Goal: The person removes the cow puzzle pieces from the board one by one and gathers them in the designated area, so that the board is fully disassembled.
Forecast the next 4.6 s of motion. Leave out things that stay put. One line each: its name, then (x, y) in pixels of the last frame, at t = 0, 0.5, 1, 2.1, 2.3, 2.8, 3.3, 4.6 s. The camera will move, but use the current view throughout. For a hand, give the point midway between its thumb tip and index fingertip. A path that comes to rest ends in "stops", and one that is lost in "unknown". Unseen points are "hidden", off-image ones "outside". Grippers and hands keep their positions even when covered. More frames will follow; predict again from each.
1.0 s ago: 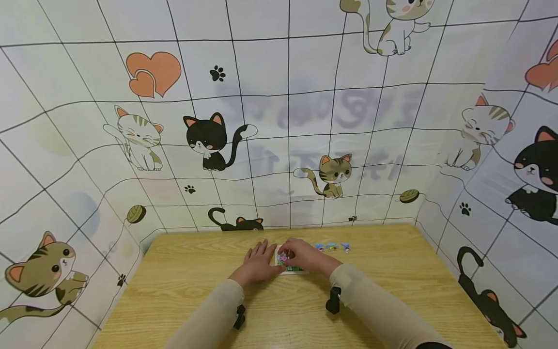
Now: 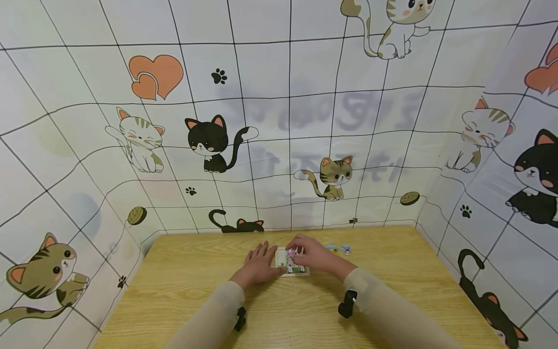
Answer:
pink puzzle piece: (292, 254) (302, 252) (312, 251) (324, 250) (324, 250) (323, 255) (324, 259) (323, 260)
right hand: (293, 254) (303, 253) (312, 254) (326, 252) (326, 252) (325, 257) stops

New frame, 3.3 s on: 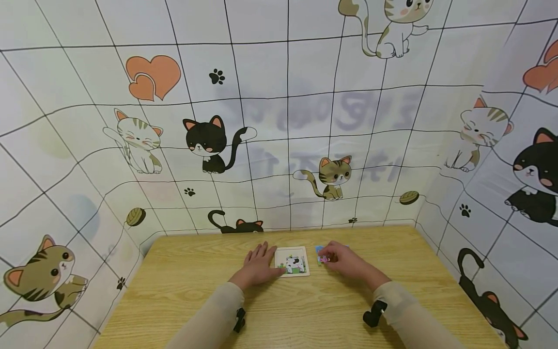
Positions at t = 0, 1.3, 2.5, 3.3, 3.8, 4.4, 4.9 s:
right hand: (324, 261) (324, 261) (309, 256) (292, 260) stops

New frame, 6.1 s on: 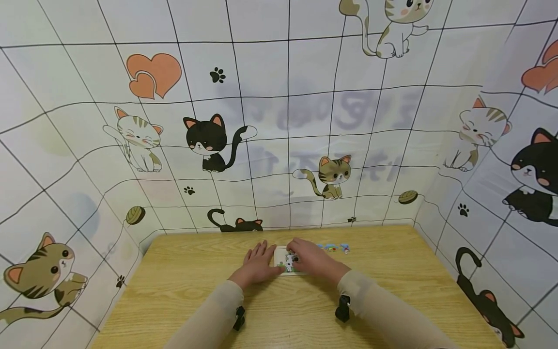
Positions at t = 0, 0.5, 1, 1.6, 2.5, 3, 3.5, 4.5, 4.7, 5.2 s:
white puzzle piece: (289, 259) (294, 255) (302, 252) (312, 251) (325, 251) (329, 253) (333, 254) (335, 260) stops
right hand: (293, 258) (297, 254) (305, 252) (315, 250) (330, 251) (335, 252) (337, 253) (339, 259) stops

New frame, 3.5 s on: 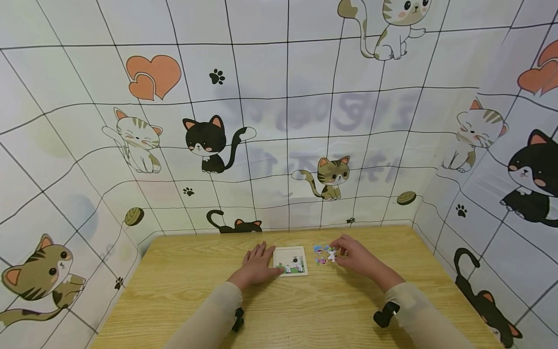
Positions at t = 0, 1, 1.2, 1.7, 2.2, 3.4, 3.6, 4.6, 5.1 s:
right hand: (337, 254) (338, 259) (338, 259) (337, 260) (337, 260) (307, 259) (302, 261) (298, 264) (298, 265)

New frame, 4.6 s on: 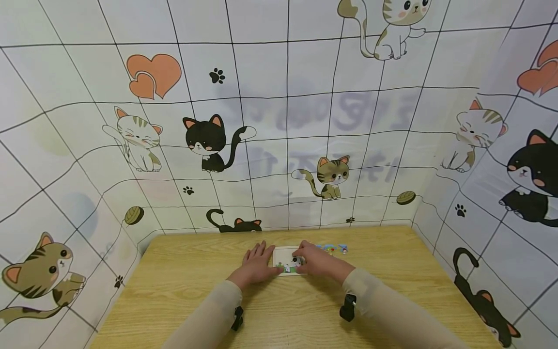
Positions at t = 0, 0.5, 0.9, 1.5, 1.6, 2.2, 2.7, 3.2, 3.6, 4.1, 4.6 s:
black-spotted puzzle piece: (296, 259) (296, 259) (296, 258) (297, 258) (298, 258) (302, 258) (311, 255) (318, 254) (325, 253) (333, 253) (339, 253)
right hand: (297, 263) (297, 264) (297, 263) (299, 262) (300, 262) (305, 260) (315, 256) (321, 255) (328, 254) (337, 254) (344, 254)

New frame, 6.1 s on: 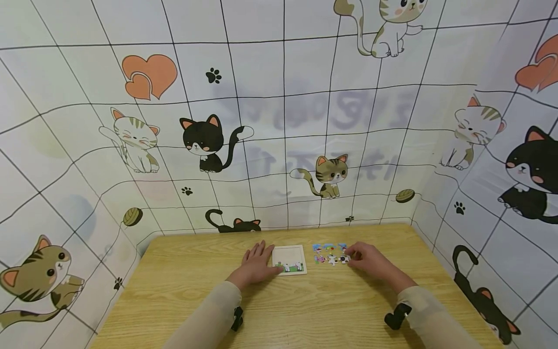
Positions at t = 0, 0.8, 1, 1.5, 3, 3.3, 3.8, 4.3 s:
right hand: (349, 260) (350, 261) (349, 261) (347, 257) (287, 264) (282, 266) stops

